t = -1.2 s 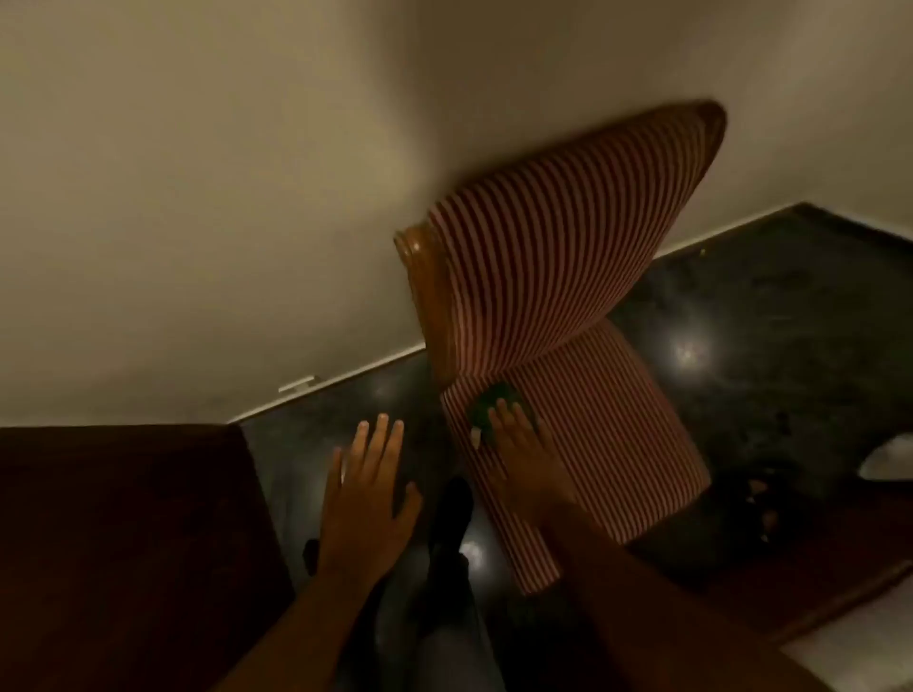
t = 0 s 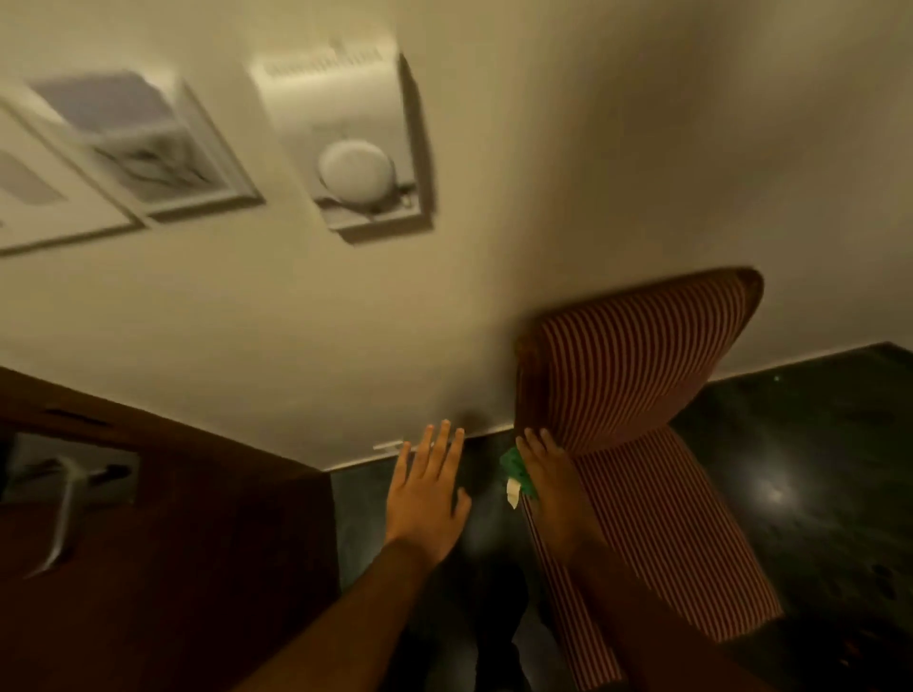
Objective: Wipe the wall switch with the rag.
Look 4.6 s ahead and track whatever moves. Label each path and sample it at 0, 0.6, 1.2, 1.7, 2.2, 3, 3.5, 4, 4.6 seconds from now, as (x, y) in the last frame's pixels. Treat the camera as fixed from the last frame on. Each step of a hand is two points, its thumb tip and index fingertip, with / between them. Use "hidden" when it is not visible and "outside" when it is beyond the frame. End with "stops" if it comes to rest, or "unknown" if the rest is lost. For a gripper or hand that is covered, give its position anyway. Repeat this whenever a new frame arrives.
green rag with a white tag: (521, 469) (347, 318) (188, 226) (196, 249) (212, 261) (94, 237) (121, 233) (143, 230) (227, 242)
left hand: (465, 484)/(451, 425) (229, 331)/(87, 219) outside outside outside outside outside outside outside
right hand: (531, 484)/(523, 432) (345, 353)/(328, 238) (205, 244)/(169, 162) (236, 253)/(196, 179) (259, 266)/(200, 190) (118, 234)/(82, 152) (137, 236)/(99, 157) (172, 250)/(120, 149) (257, 260)/(234, 184)

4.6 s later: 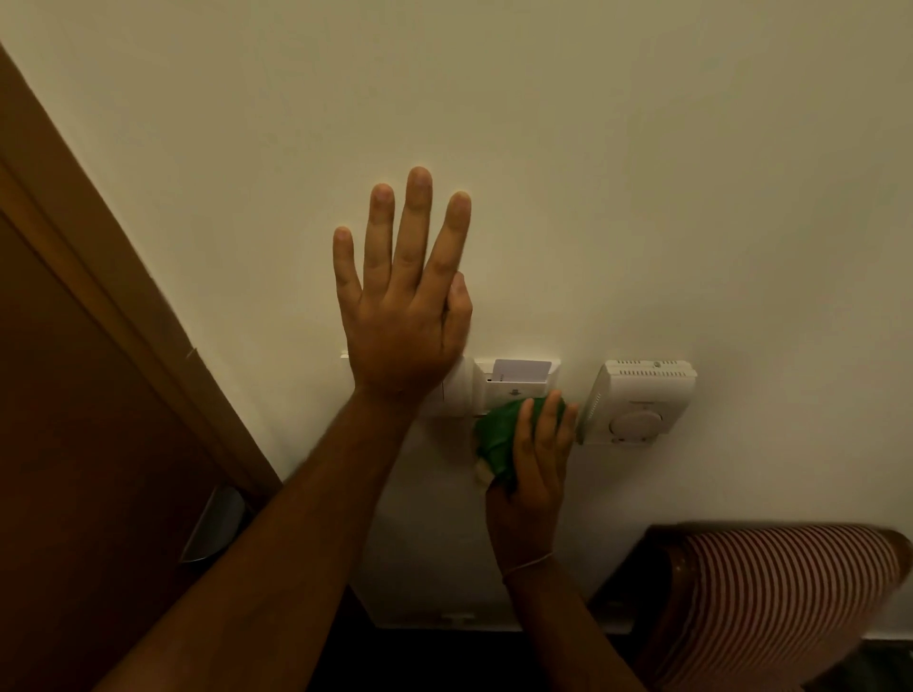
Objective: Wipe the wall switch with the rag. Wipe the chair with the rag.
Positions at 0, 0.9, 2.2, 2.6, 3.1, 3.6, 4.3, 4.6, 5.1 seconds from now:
green rag with a white tag: (511, 435) (464, 435) (470, 435) (436, 442) (579, 265) (628, 164) (581, 563) outside outside
left hand: (440, 269)/(435, 195) (442, 269)/(434, 193) (442, 269)/(436, 194) (445, 267)/(438, 191) (439, 267)/(414, 164) (400, 186)/(337, 44) (521, 572)/(513, 495) (582, 666)/(565, 595) outside
right hand: (524, 450)/(534, 401) (475, 443)/(482, 393) (470, 444)/(500, 395) (431, 460)/(451, 398) (579, 301)/(622, 193) (648, 236)/(682, 54) (587, 603)/(586, 519) outside/(631, 657) outside

